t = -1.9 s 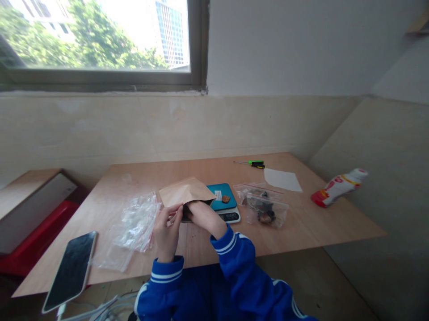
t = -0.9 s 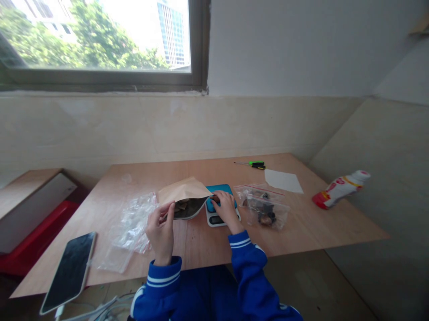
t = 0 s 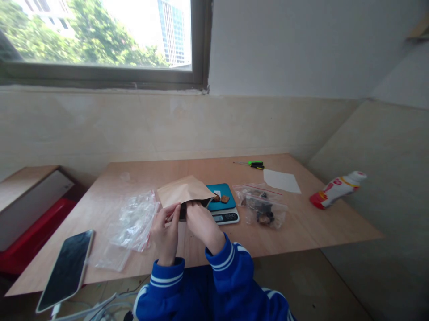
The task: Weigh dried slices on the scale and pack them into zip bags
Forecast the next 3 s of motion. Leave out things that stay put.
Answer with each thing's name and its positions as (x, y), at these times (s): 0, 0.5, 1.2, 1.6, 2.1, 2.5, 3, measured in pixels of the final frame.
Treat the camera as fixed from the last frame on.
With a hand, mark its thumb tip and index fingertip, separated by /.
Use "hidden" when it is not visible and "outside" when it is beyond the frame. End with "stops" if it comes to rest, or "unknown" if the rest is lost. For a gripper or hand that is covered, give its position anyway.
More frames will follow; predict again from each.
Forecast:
right hand: (189, 209)/(184, 203) (178, 210)/(172, 201) (181, 219)/(178, 217) (227, 193)/(226, 190) (218, 192)/(216, 191) (230, 188)/(225, 186) (229, 189)/(226, 188)

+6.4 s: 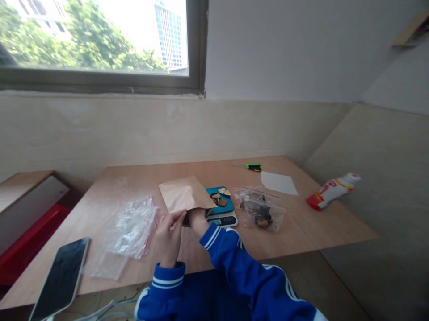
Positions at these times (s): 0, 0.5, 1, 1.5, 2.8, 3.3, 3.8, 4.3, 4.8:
bunch of brown dried slices: hidden hidden hidden (186, 211) (223, 205) (218, 204) stops
left hand: (183, 216)/(183, 211) (183, 214)/(184, 210) (179, 211)/(179, 208) (177, 211)/(176, 208) (167, 210)/(165, 207) (168, 210)/(166, 207) (171, 209)/(169, 206) (169, 213)/(168, 210) (169, 216)/(171, 213)
right hand: (187, 208)/(179, 194) (184, 203)/(179, 194) (189, 202)/(179, 195) (192, 211)/(184, 208) (224, 206)/(220, 203) (221, 210)/(215, 205) (196, 223)/(180, 220) (179, 223)/(169, 217) (189, 229)/(173, 225)

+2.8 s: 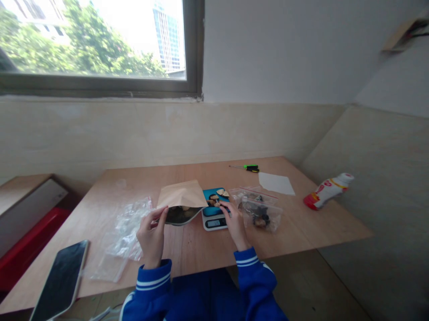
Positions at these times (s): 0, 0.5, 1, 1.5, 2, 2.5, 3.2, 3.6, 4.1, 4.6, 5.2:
small clear zip bag with red seal: hidden hidden hidden hidden hidden hidden (146, 223) (179, 204) (197, 218) (197, 217) (200, 220)
left hand: (166, 212)/(164, 209) (167, 212)/(165, 209) (170, 211)/(168, 208) (168, 215)/(167, 211) (168, 218)/(170, 215) (152, 229)/(149, 226) (148, 216)/(147, 218) (182, 216)/(181, 216) (183, 212)/(183, 206) (194, 209)/(192, 216) (194, 208)/(193, 215)
right hand: (223, 207)/(219, 205) (220, 211)/(214, 206) (195, 224)/(179, 222) (178, 225)/(168, 219) (188, 231)/(173, 226) (211, 220)/(200, 219) (181, 249)/(166, 250) (186, 224)/(187, 211) (212, 211)/(211, 222) (218, 211)/(220, 200) (220, 213)/(221, 203)

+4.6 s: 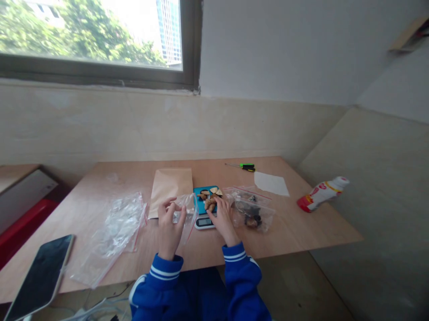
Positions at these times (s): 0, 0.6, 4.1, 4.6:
bunch of brown dried slices: (210, 205) (211, 205) (186, 223) (188, 223)
right hand: (210, 209)/(213, 198) (211, 211)/(214, 201) (222, 197)/(219, 196) (216, 198)/(215, 196)

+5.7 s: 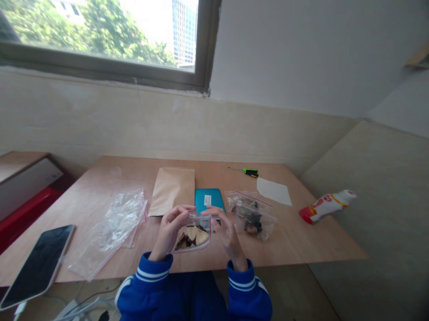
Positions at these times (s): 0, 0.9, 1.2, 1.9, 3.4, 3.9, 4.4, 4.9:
small clear zip bag with red seal: (192, 234) (210, 226) (206, 223) (212, 226) (201, 221) (203, 220) (202, 226) (202, 227)
pale triangular dried slice: (200, 236) (212, 224) (207, 218) (215, 225) (206, 220) (207, 221) (209, 227) hidden
left hand: (189, 211)/(188, 220) (193, 214)/(196, 213) (195, 212)/(196, 210) (190, 216)/(193, 211) (179, 206)/(179, 208) (181, 208)/(180, 211) (191, 216)/(190, 215) (195, 218)/(193, 220)
right hand: (211, 219)/(203, 215) (239, 210)/(235, 219) (220, 214)/(217, 218) (244, 213)/(238, 219) (227, 218)/(227, 218) (230, 218)/(229, 219) (217, 219)/(214, 221) (219, 221)/(214, 224)

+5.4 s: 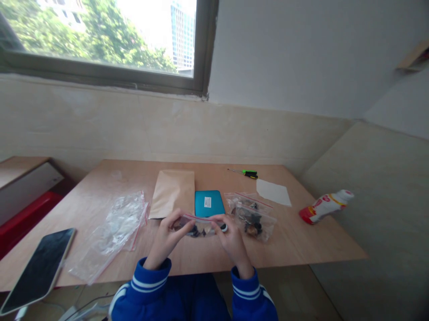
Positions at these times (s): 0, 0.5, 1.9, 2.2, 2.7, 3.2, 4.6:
small clear zip bag with red seal: (200, 227) (201, 231) (197, 234) (194, 234) (197, 235) (198, 232) (198, 231)
right hand: (212, 222)/(210, 221) (209, 221)/(210, 225) (203, 223)/(203, 230) (200, 224)/(200, 230) (205, 225)/(201, 230) (208, 224)/(204, 226) (207, 221)/(207, 225)

